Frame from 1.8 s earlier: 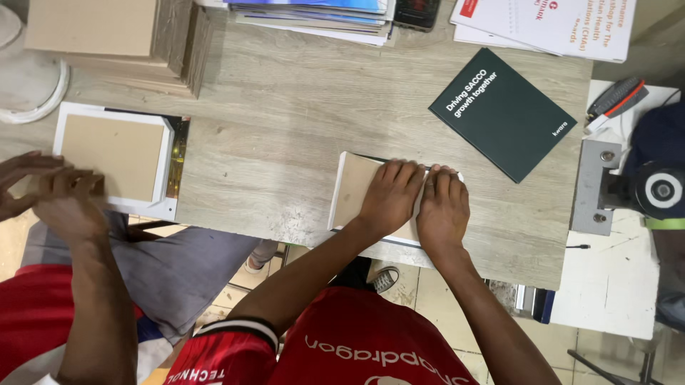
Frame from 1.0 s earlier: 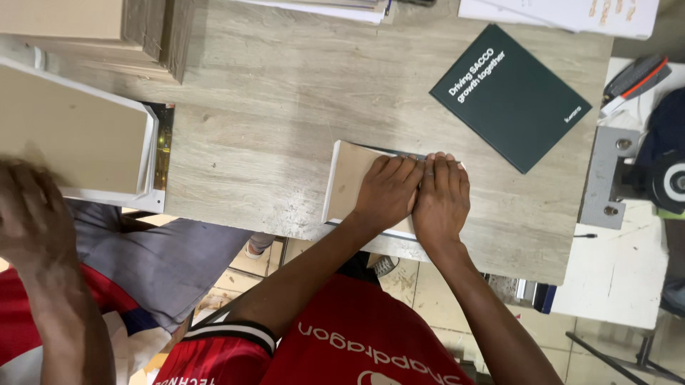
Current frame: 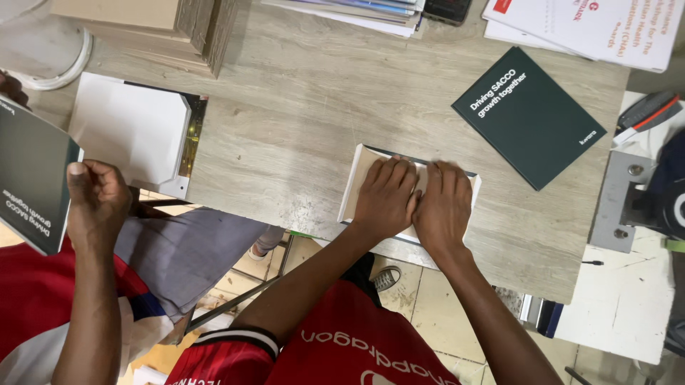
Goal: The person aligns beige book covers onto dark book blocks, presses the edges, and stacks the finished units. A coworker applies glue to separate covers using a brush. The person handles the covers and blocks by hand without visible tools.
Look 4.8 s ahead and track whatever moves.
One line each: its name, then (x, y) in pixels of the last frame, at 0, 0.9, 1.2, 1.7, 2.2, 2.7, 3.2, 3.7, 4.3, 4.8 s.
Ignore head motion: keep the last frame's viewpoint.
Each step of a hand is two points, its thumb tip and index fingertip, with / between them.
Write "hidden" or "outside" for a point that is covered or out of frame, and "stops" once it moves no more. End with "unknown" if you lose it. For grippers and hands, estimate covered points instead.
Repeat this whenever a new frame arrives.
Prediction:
beige board wrapped in dark green cover paper: (409, 199) (410, 201) (412, 200) (407, 198) (408, 203) (405, 201) (404, 201) (405, 206) (438, 234) (461, 237)
left hand: (420, 194)/(414, 167) (409, 196)/(396, 153) (407, 196)/(391, 157) (421, 191)/(388, 158) (418, 191)/(402, 155) (419, 188)/(397, 154) (417, 188)/(393, 159) (413, 191)/(391, 159) (413, 252)/(393, 219) (405, 209)/(381, 223)
right hand: (424, 191)/(431, 163) (413, 181)/(409, 157) (416, 181)/(409, 158) (421, 195)/(435, 166) (444, 199)/(453, 176) (426, 192)/(423, 165) (455, 208)/(444, 185) (454, 246)/(448, 216) (454, 264)/(442, 274) (530, 215)/(541, 256)

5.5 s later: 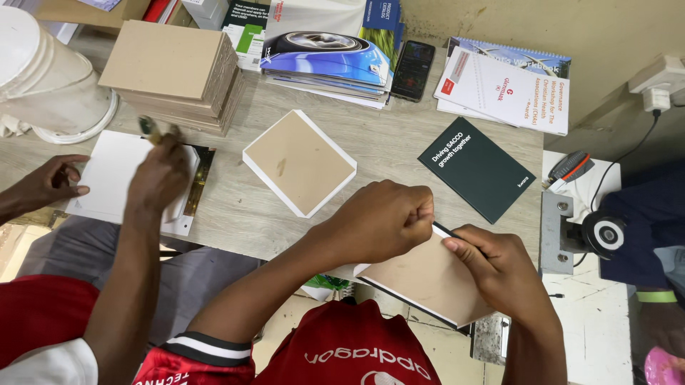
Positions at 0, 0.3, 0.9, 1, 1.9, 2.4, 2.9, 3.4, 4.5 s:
beige board wrapped in dark green cover paper: (432, 273) (428, 286) (428, 291) (427, 290) (428, 259) (399, 258) (371, 268) (366, 257) (347, 268)
left hand: (419, 222)/(415, 227) (418, 225)/(415, 226) (413, 229)/(409, 239) (412, 226)/(408, 240) (358, 239)/(387, 210) (400, 236)/(370, 255) (380, 233)/(371, 254) (371, 232)/(360, 252) (340, 219)/(370, 220)
right hand: (447, 241)/(470, 265) (442, 242)/(470, 266) (435, 251)/(458, 274) (434, 250)/(456, 274) (481, 238)/(485, 264) (417, 232)/(407, 199) (378, 230)/(376, 231) (380, 226)/(380, 232) (357, 229)/(344, 220)

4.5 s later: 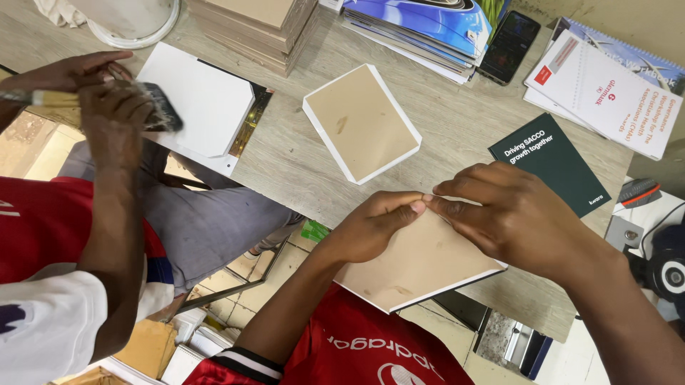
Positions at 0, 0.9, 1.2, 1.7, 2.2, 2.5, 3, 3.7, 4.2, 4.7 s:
beige board wrapped in dark green cover paper: (417, 255) (447, 244) (444, 248) (445, 258) (440, 264) (443, 263) (446, 265) (443, 265) (442, 263) (442, 253)
left hand: (424, 202)/(449, 210) (408, 182)/(411, 200) (400, 183)/(421, 188) (408, 188)/(381, 214) (396, 199)/(412, 204) (397, 201)/(397, 224) (403, 201)/(399, 217) (406, 202)/(397, 218) (405, 196)/(394, 214) (413, 173)/(408, 199)
right hand: (441, 217)/(429, 205) (487, 254)/(477, 268) (483, 258)/(470, 257) (480, 262)/(486, 291) (475, 267)/(470, 284) (478, 267)/(492, 297) (480, 267)/(490, 296) (478, 267)/(489, 296) (476, 266)/(490, 294) (476, 257)/(484, 282)

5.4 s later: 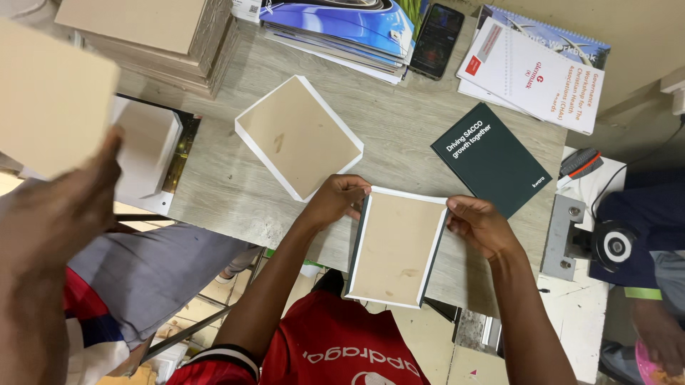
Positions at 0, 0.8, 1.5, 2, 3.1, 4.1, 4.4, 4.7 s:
beige board wrapped in dark green cover paper: (397, 247) (398, 240) (390, 245) (390, 242) (394, 242) (389, 246) (390, 243) (384, 244)
left hand: (366, 193)/(374, 194) (370, 188)/(371, 178) (385, 215)/(385, 201) (395, 214)/(399, 190) (410, 217)/(413, 194) (408, 222)/(387, 188) (405, 220)/(380, 189) (398, 218)/(373, 190)
right hand: (451, 205)/(441, 205) (442, 195)/(439, 191) (412, 217)/(428, 204) (408, 208)/(421, 196) (414, 214)/(423, 192) (430, 224)/(430, 204) (435, 241)/(437, 228) (412, 284)/(404, 292)

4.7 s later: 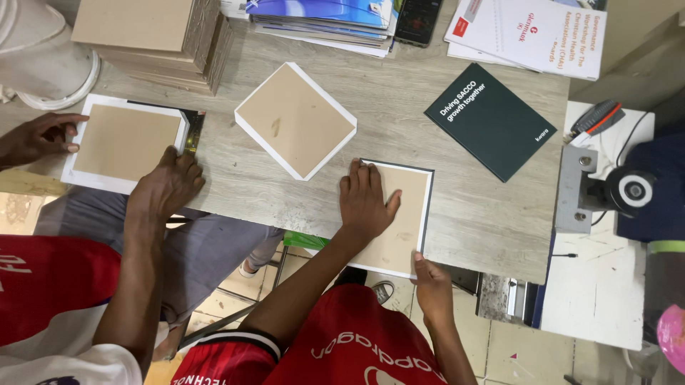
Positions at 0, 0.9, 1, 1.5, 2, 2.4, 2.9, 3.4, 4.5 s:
beige board wrapped in dark green cover paper: (387, 218) (378, 234) (381, 227) (429, 150) (415, 162) (413, 206) (434, 244) (431, 253) (453, 266)
left hand: (398, 191)/(371, 167) (375, 156)/(346, 171) (370, 153)/(339, 169) (339, 157)/(344, 153) (341, 174)/(365, 178) (371, 211)/(374, 194) (406, 180)/(387, 193) (396, 183)/(388, 198) (404, 206)/(406, 209)
right hand: (419, 254)/(414, 264) (449, 243)/(475, 263) (450, 233)/(456, 254) (381, 216)/(382, 240) (410, 239)/(422, 276) (459, 172)/(443, 176) (426, 195)/(418, 211) (409, 196)/(406, 210) (417, 209)/(410, 221)

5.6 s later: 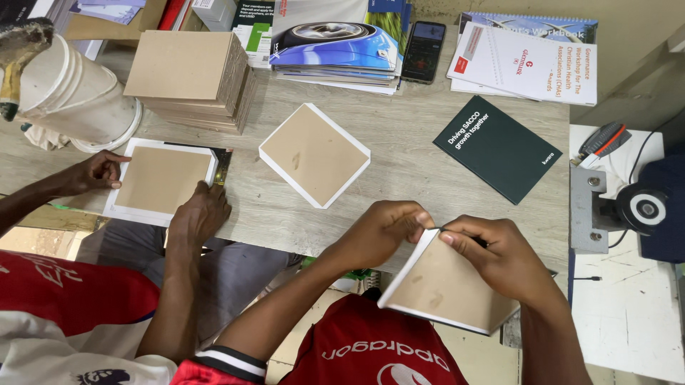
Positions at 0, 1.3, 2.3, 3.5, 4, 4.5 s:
beige board wrapped in dark green cover paper: (455, 282) (392, 249) (386, 240) (397, 250) (398, 256) (397, 250)
left hand: (423, 215)/(428, 232) (392, 214)/(385, 239) (367, 197)/(351, 219) (362, 197)/(374, 202) (369, 198)/(378, 204) (370, 193)/(376, 191)
right hand: (444, 235)/(434, 244) (399, 214)/(399, 215) (424, 201)/(413, 177) (446, 212)/(438, 208) (444, 211)/(437, 215) (441, 210)/(436, 201)

